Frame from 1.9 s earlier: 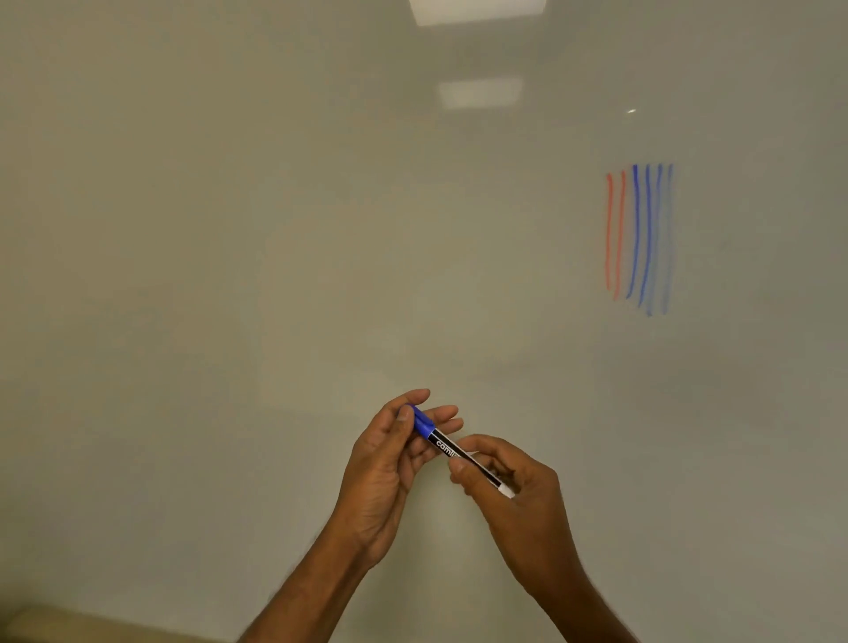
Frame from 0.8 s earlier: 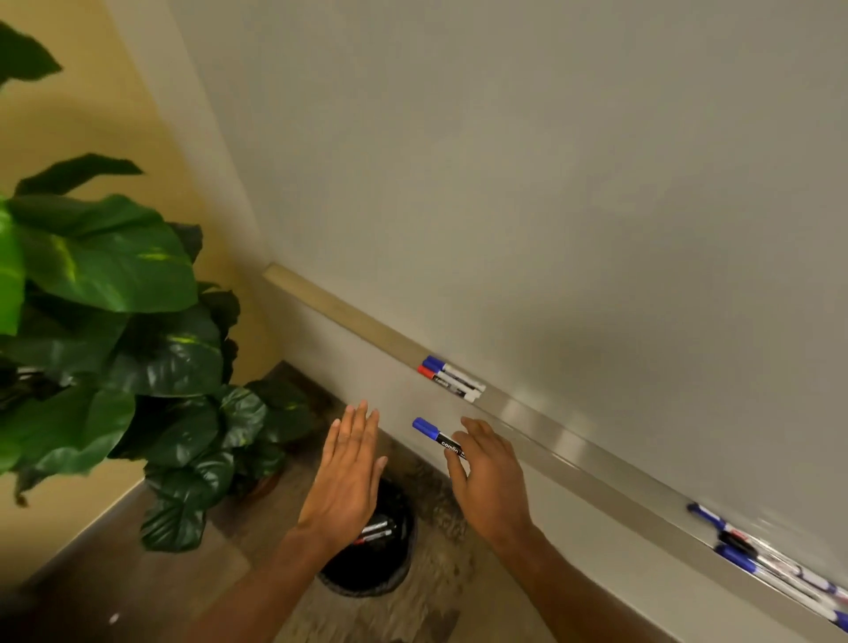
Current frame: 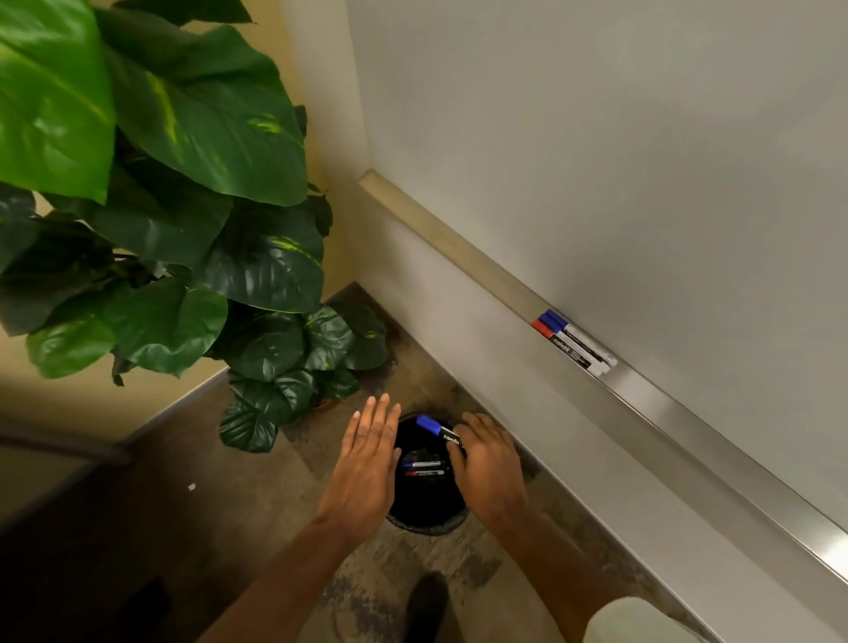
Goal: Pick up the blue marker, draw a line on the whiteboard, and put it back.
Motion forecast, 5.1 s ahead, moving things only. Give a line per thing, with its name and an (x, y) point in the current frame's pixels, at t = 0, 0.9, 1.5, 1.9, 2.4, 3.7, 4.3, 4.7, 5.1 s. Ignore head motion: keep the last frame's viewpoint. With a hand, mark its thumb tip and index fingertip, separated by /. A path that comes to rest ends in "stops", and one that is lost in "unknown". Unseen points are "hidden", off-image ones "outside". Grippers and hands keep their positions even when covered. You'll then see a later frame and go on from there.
blue marker with black label: (450, 436) hidden hidden hidden (500, 499) stops
left hand: (394, 446)/(392, 405) (516, 450)/(502, 392) (760, 513)/(745, 428) outside outside outside outside outside outside
right hand: (454, 445)/(458, 432) (569, 459)/(581, 426) (787, 529)/outside outside outside outside outside outside outside

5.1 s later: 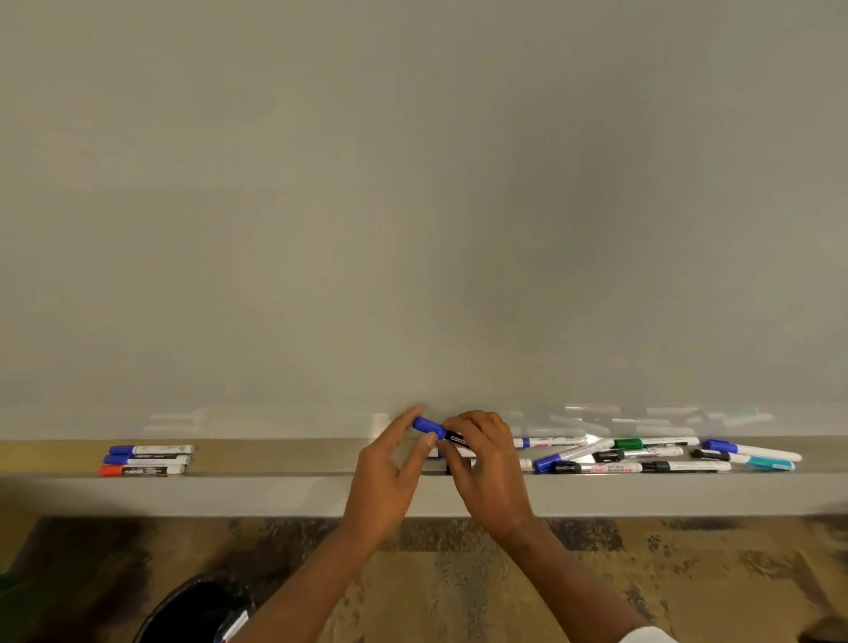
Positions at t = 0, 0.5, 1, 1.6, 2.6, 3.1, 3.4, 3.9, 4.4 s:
blue marker with black label: (458, 439) (406, 388) (325, 305) (424, 134) hidden hidden outside hidden hidden
left hand: (430, 436)/(425, 408) (370, 334)/(406, 335) (238, 192)/(333, 234) unknown
right hand: (442, 439)/(442, 426) (393, 354)/(374, 375) (244, 202)/(252, 332) outside unknown

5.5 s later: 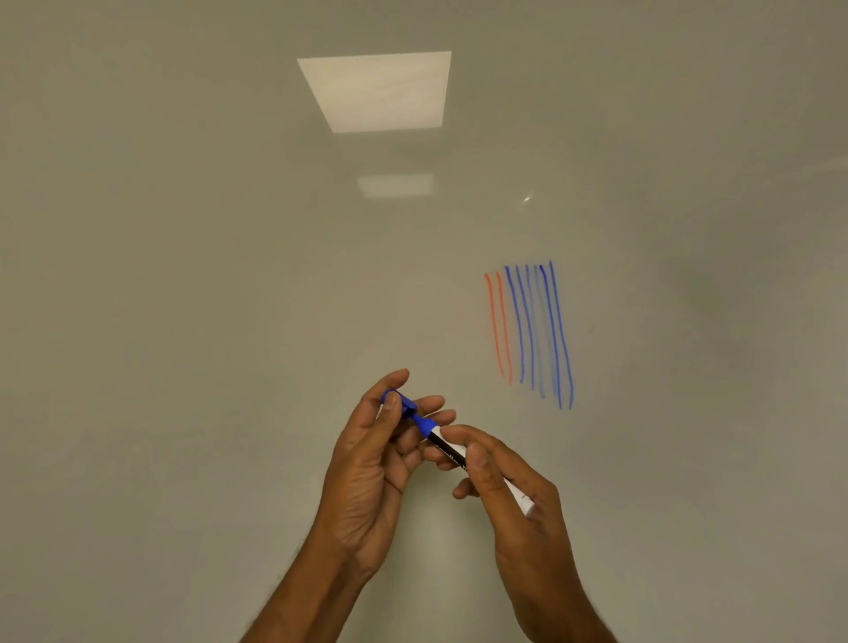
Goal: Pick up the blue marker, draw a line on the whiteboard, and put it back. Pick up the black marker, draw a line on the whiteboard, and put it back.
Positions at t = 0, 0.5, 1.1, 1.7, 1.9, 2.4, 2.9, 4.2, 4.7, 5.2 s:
blue marker with black label: (470, 464) (408, 501) (337, 596) outside outside outside outside outside stops
left hand: (392, 400)/(408, 377) (357, 460)/(370, 436) (280, 561)/(304, 535) outside outside outside outside outside outside outside
right hand: (474, 455)/(443, 430) (413, 492)/(386, 471) (324, 599)/(321, 582) outside outside outside outside outside outside outside

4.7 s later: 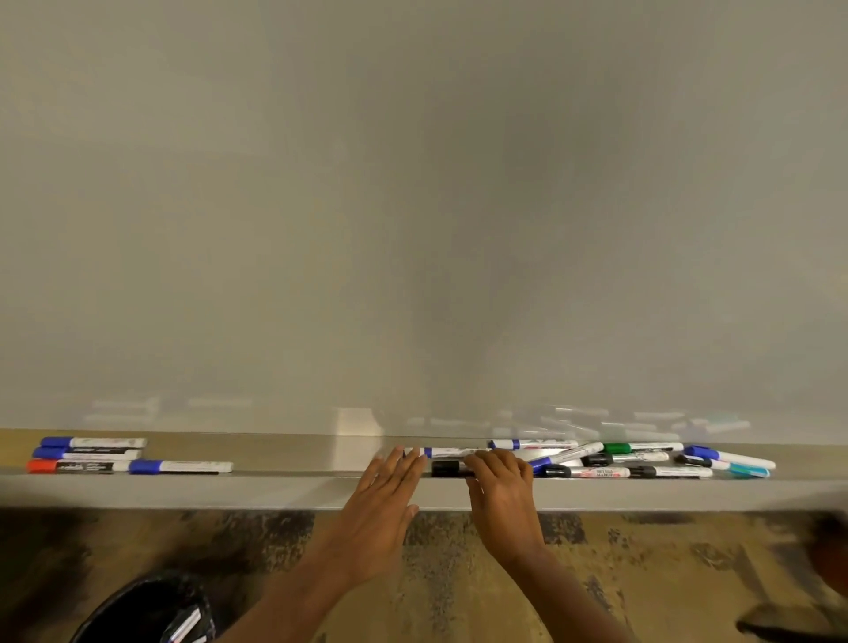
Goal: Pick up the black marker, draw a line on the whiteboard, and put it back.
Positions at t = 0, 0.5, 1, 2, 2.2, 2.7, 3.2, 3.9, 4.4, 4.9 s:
black marker with white barrel: (478, 468) (471, 473) (457, 453) (433, 300) (480, 223) hidden hidden hidden hidden hidden
left hand: (415, 506)/(423, 452) (428, 499)/(429, 441) (416, 458)/(414, 421) (384, 50)/(474, 138) unknown
right hand: (468, 490)/(464, 466) (457, 481)/(452, 465) (447, 460)/(442, 443) (436, 141)/(340, 296) unknown

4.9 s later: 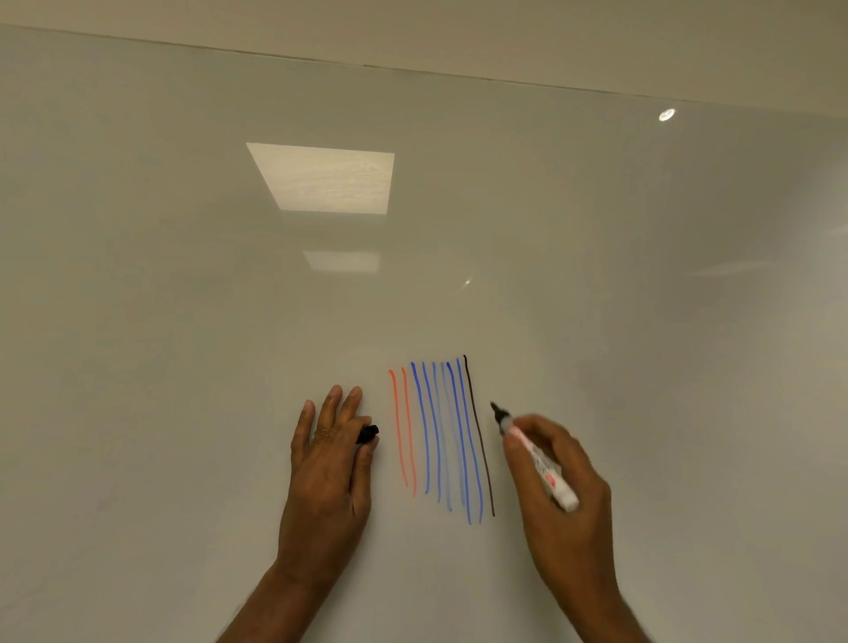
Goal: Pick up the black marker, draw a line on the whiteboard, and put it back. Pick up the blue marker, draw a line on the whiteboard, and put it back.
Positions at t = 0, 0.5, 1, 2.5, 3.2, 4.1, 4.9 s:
black marker with white barrel: (537, 459) (527, 461) (557, 585) outside outside outside outside
left hand: (367, 442)/(368, 412) (366, 442)/(368, 411) (364, 441)/(365, 407) outside outside outside outside
right hand: (510, 453)/(514, 430) (505, 459)/(508, 430) (519, 567)/(527, 557) outside outside outside outside

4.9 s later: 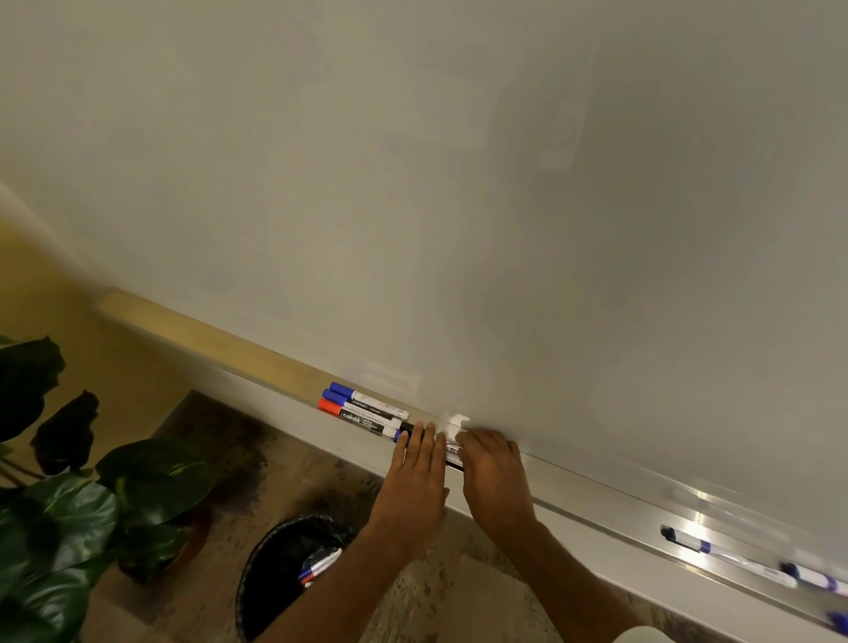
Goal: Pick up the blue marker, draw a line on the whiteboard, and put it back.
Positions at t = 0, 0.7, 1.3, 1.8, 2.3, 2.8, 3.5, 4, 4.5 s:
blue marker with white barrel: (727, 557) (727, 557) (727, 557) (719, 545) outside hidden hidden hidden hidden
left hand: (451, 477)/(440, 428) (545, 515)/(504, 478) (689, 575)/(635, 489) (692, 566)/(664, 501) outside unknown
right hand: (466, 484)/(459, 452) (569, 524)/(581, 491) (709, 570)/(713, 540) (700, 578)/(704, 540) outside unknown

